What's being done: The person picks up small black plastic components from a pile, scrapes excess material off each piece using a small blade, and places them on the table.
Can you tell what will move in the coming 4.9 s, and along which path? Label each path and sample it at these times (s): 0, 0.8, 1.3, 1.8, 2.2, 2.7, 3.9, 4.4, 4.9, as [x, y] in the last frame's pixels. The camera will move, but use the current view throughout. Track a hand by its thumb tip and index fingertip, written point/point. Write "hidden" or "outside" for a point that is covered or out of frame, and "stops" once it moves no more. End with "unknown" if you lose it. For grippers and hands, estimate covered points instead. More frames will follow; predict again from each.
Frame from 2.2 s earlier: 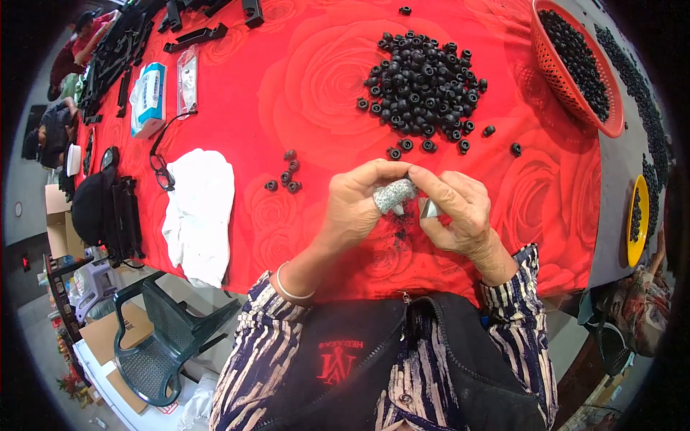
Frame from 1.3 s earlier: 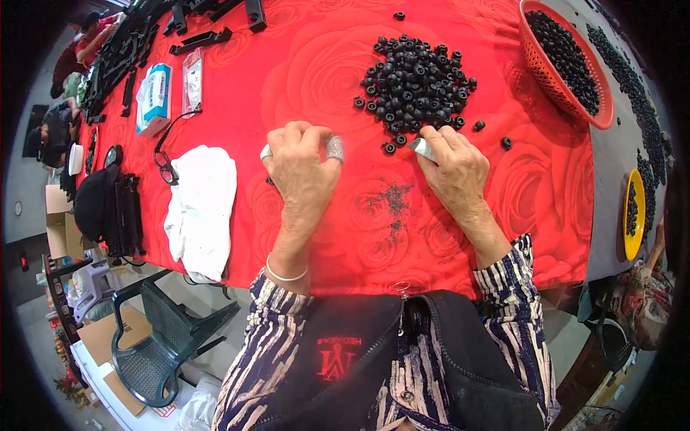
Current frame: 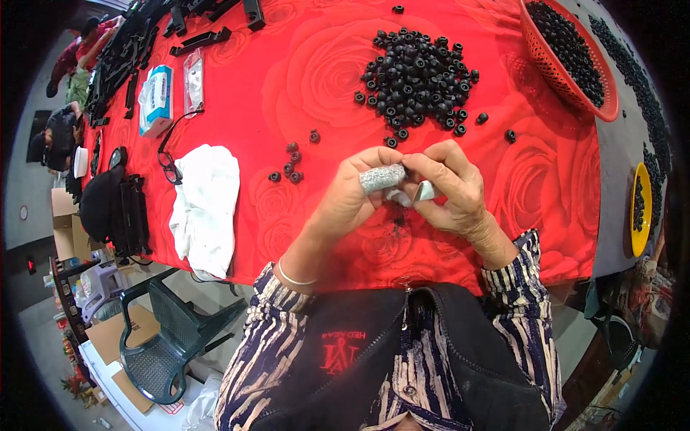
small metal blade: [424, 192] [431, 203] [442, 203] [433, 210] [437, 207] [431, 208] [423, 165] stops
left hand: [392, 165]/[405, 158] [398, 170]/[409, 159] [403, 177]/[407, 157] [402, 177]/[403, 155] [403, 176]/[403, 153] [400, 173]/[401, 153] [407, 181]/[407, 160] stops
right hand: [418, 192]/[407, 155] [417, 191]/[415, 161] [425, 179]/[421, 158] [415, 188]/[416, 161] [417, 188]/[416, 158] [413, 191]/[411, 157] [425, 176]/[426, 157] stops

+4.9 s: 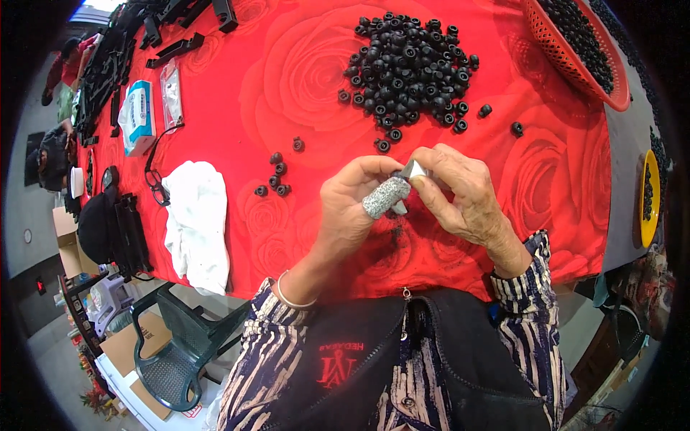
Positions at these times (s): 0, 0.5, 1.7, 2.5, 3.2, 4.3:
small metal blade: [414, 170] [416, 170] [435, 162] [420, 192] [433, 179] [436, 172]
small black plastic cap: [399, 176] [400, 177] [391, 173] [390, 172] [366, 154] [313, 143]
small black plastic cap: [383, 145] [383, 145] [383, 145] [383, 145] [383, 145] [401, 161]
left hand: [398, 186]/[397, 164] [399, 187]/[397, 168] [392, 184]/[391, 163] [393, 180]/[388, 162] [378, 157]/[363, 148] [387, 163]/[393, 146]
right hand: [419, 181]/[419, 164] [419, 182]/[419, 164] [428, 174]/[426, 153] [418, 205]/[401, 164] [426, 187]/[412, 159] [418, 173]/[413, 149]

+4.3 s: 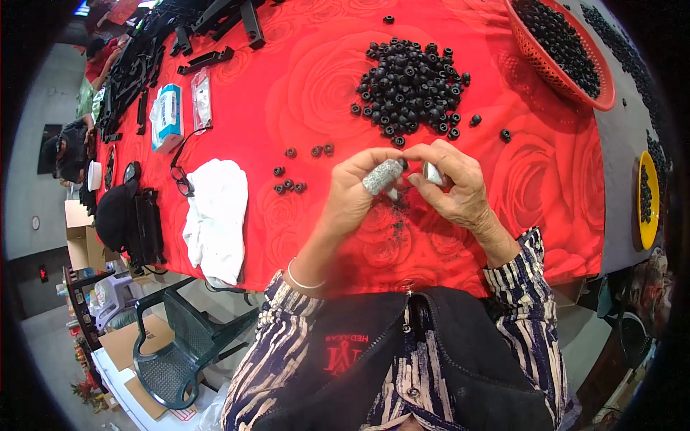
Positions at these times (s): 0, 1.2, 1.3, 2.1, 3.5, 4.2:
small metal blade: [432, 173] [431, 188] [431, 190] [435, 190] [419, 172] [416, 172]
small black plastic cap: [402, 164] [403, 177] stops
left hand: [390, 166]/[396, 153] [388, 177]/[399, 167] [391, 181]/[401, 170] [398, 182]/[403, 168] [402, 187]/[404, 169] [403, 187]/[405, 169]
right hand: [417, 175]/[412, 153] [414, 186]/[406, 169] [417, 192]/[407, 171] [420, 193]/[407, 160] [426, 183]/[415, 162] [425, 182]/[415, 162]

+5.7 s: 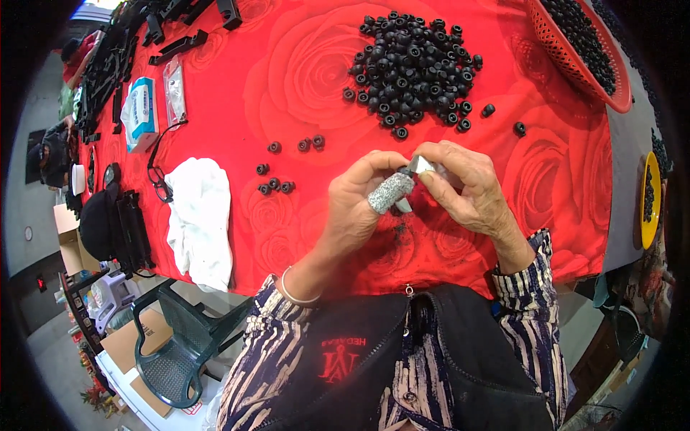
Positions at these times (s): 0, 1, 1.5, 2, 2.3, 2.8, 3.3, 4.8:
small metal blade: [420, 165] [418, 167] [441, 171] [428, 191] [437, 192] [421, 164] [421, 164] [434, 176]
right hand: [425, 178]/[420, 156] [425, 178]/[418, 157] [428, 181]/[425, 150] [427, 194]/[412, 166] [431, 203]/[418, 164] [426, 173]/[423, 156] [426, 175]/[423, 156] [414, 188]/[419, 167]

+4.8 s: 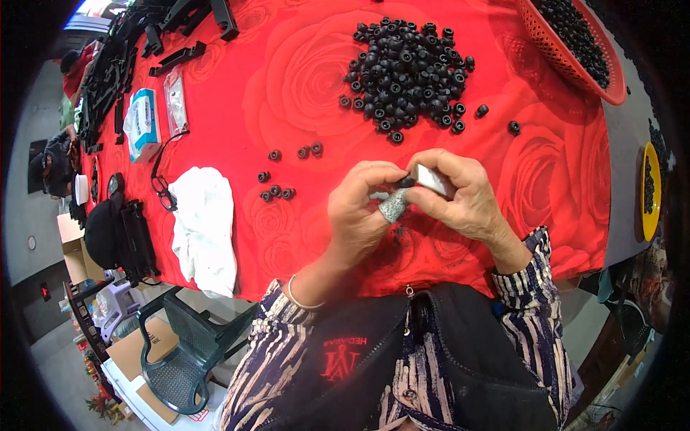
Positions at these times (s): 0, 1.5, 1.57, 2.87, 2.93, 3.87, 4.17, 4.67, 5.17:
small metal blade: [430, 179] [433, 208] [434, 208] [419, 167] [419, 166] [420, 168] [419, 169] stops
left hand: [408, 193]/[398, 171] [393, 186]/[405, 173] [393, 185]/[403, 170] stops
right hand: [411, 191]/[415, 170] [415, 195]/[407, 175] [415, 193]/[408, 174] [422, 178]/[421, 156] [422, 177]/[421, 156] [422, 180]/[421, 160] [421, 181]/[420, 160] [421, 178]/[420, 159] [418, 185]/[419, 164]

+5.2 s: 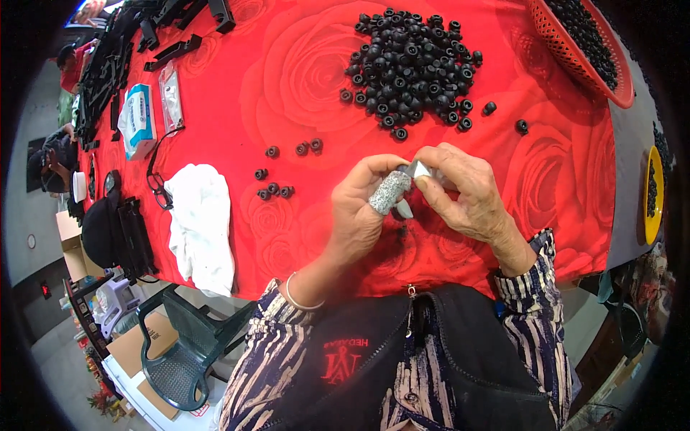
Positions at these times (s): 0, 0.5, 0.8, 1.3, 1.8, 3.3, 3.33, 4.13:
small metal blade: [418, 170] [424, 188] [423, 197] [423, 196] [436, 186] [433, 184] [434, 183] [440, 185]
small black plastic cap: [405, 170] [405, 174] [402, 174] [398, 174] [365, 150] [286, 144] stops
small black plastic cap: [399, 134] [399, 134] [399, 134] [399, 134] [399, 134] [405, 166] [408, 169] [414, 180]
left hand: [401, 183]/[402, 163] [400, 183]/[402, 165] [402, 186]/[397, 164] [405, 186]/[392, 162] [373, 158]/[364, 147] [387, 157]/[392, 150] [389, 159]/[395, 152] [392, 165]/[406, 159]
right hand: [421, 183]/[422, 161] [423, 194]/[414, 162] [424, 200]/[413, 165] [423, 198]/[411, 163] [434, 190]/[421, 166] [416, 186]/[415, 161] [416, 187]/[415, 161] [418, 191]/[416, 168]

